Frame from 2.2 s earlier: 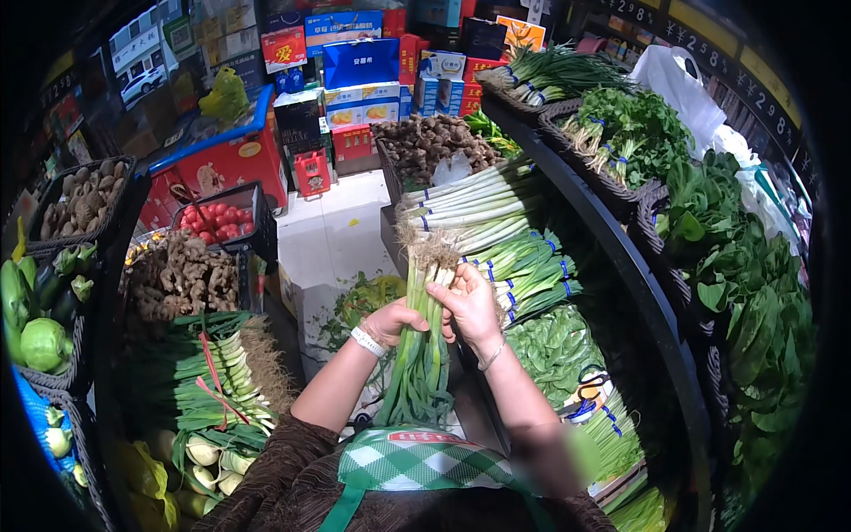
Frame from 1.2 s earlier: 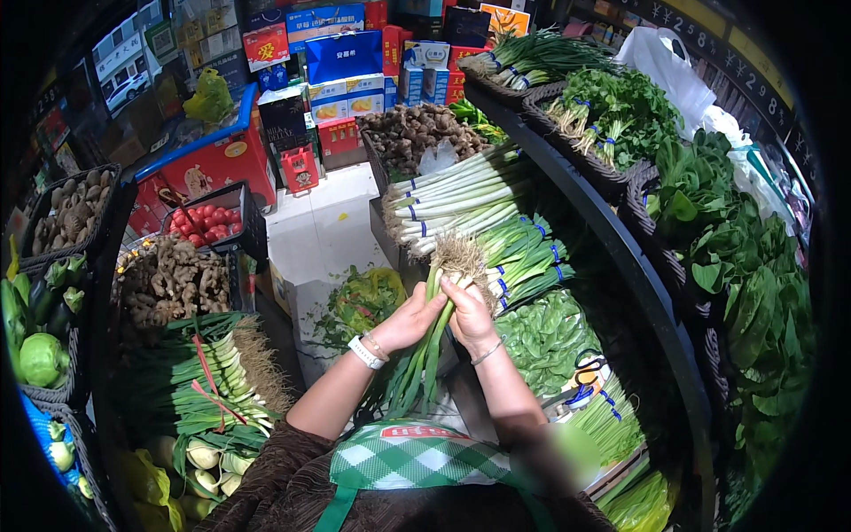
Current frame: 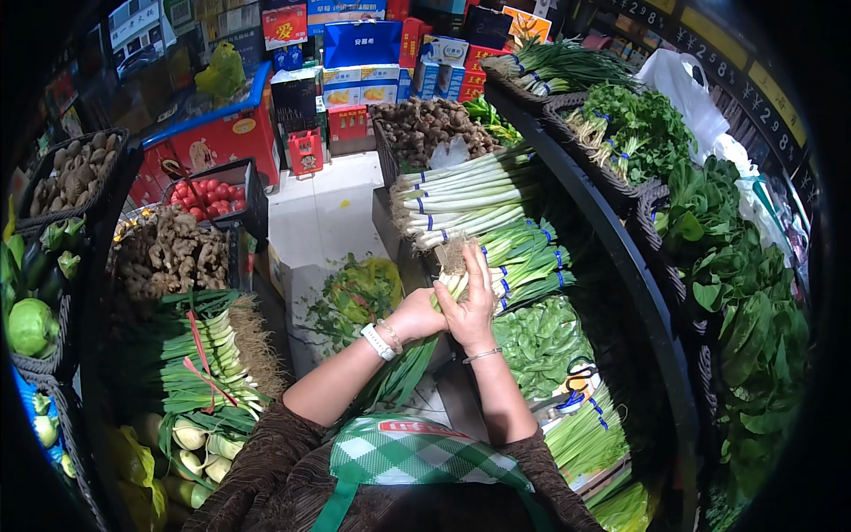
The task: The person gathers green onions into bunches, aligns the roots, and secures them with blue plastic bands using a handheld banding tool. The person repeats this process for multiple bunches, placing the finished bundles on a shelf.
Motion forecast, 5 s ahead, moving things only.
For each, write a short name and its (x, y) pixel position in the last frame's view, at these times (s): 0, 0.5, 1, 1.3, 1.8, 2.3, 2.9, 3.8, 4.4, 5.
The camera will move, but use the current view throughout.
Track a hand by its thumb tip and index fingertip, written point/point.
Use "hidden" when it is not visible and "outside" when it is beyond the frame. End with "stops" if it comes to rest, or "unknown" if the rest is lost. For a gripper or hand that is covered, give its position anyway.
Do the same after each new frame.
bunch of green onions: (425, 326) (416, 331) (401, 329) (409, 340) (395, 336) (381, 332) (378, 335) (385, 339) (381, 345) (345, 344)
left hand: (456, 321)/(450, 310) (442, 335)/(442, 327) (445, 322)/(432, 308) (446, 337)/(437, 323) (423, 335)/(420, 324) (397, 333)/(401, 323) (408, 328)/(408, 321) (417, 341)/(418, 325) (408, 337)/(407, 329) (359, 332)/(355, 327)
right hand: (436, 287)/(474, 246) (424, 302)/(450, 258) (444, 287)/(464, 259) (450, 291)/(459, 277) (447, 273)/(450, 250) (408, 291)/(416, 263) (400, 289)/(402, 270) (396, 292)/(404, 255) (374, 261)/(374, 262) (269, 415)/(270, 410)

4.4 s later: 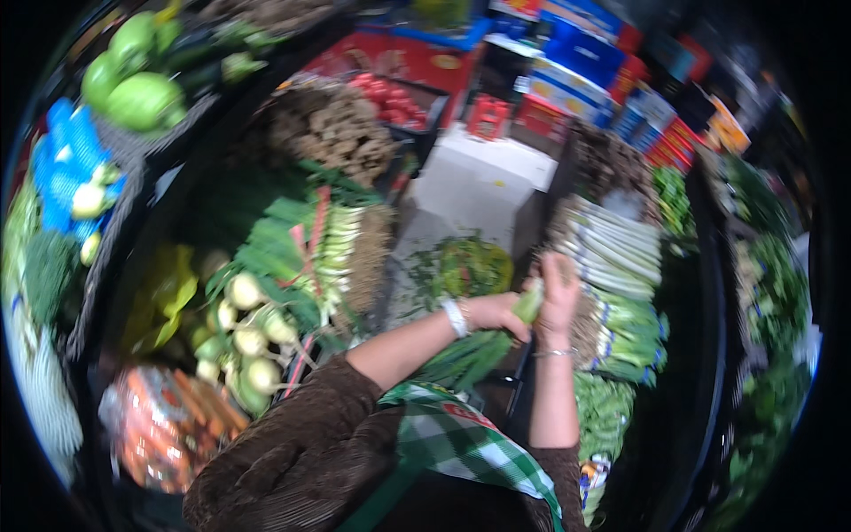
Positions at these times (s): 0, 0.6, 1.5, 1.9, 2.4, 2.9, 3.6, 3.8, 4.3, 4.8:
bunch of green onions: (497, 332) (448, 307) (454, 317) (458, 353) (470, 288) (492, 298) (478, 283) (480, 284) (497, 296) (504, 305)
a few green onion stalks: hidden hidden (302, 264) (355, 230) (453, 253) (540, 290) (499, 272) (514, 281) hidden hidden
left hand: (521, 340)/(523, 333) (469, 305)/(468, 299) (472, 313)/(470, 308) (482, 346)/(483, 339) (495, 297)/(511, 271) (507, 311)/(516, 299) (498, 281)/(499, 270) (502, 289)/(503, 276) (521, 293)/(534, 276) (521, 302)/(533, 299)
right hand: (545, 259)/(543, 259) (339, 323)/(342, 320) (329, 297)/(333, 284) (409, 243)/(402, 235) (517, 277)/(509, 260) (578, 279)/(576, 282) (508, 245)/(514, 245) (528, 254)/(524, 245) (538, 269)/(542, 273) (537, 271)/(546, 261)

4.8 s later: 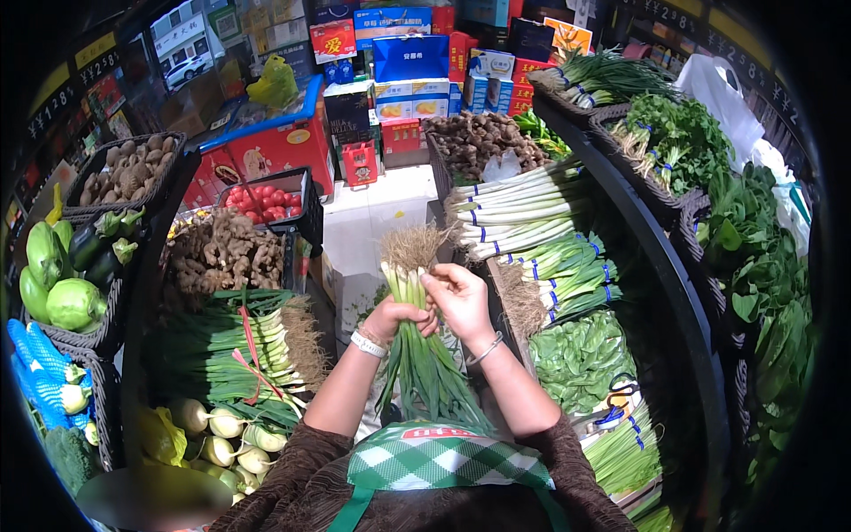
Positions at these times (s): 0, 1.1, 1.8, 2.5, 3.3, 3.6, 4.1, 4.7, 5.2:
bunch of green onions: (415, 326) (492, 357) (518, 358) (520, 380) (526, 382) (529, 384) (556, 390) (539, 401) (535, 404)
blue banding tape: hidden hidden (622, 416) (622, 416) (626, 414) (628, 415) (645, 434) (602, 445) (602, 449)
left hand: (425, 315)/(437, 306) (519, 350)/(513, 320) (523, 371)/(526, 365) (524, 394)/(527, 387) (531, 395)/(533, 391) (532, 397)/(537, 394) (565, 418)/(574, 413) (542, 438)/(547, 437) (536, 442)/(540, 440)
right hand: (424, 282)/(430, 269) (523, 312)/(520, 304) (579, 423)/(581, 425) (602, 403)/(610, 403) (580, 428)/(593, 423) (570, 441)/(575, 433) (567, 464)/(575, 451) (554, 451)/(556, 453) (547, 458)/(559, 453)

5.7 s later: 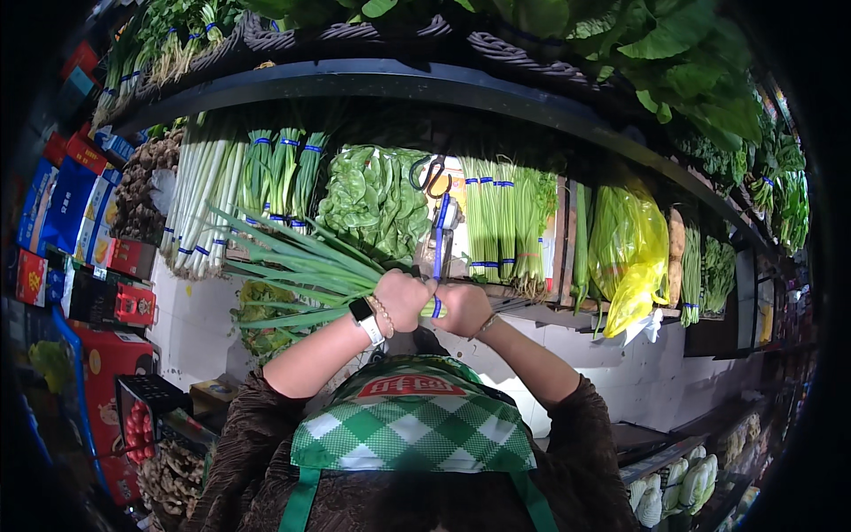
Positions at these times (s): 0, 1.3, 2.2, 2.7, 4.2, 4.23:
bunch of green onions: (370, 290) (363, 317) (366, 325) (366, 307) (361, 331) (361, 331)
blue banding tape: (437, 285) (424, 299) (424, 317) (423, 310) (414, 322) (412, 322)
left hand: (412, 311)/(420, 297) (411, 331)/(414, 323) (414, 337)/(415, 331) (405, 336)/(408, 322) (406, 354)/(398, 347) (406, 351)/(397, 346)
right hand: (434, 316)/(437, 300) (428, 331)/(432, 316) (435, 335)/(437, 323) (422, 336)/(435, 325) (422, 310)/(426, 312) (420, 314)/(424, 316)

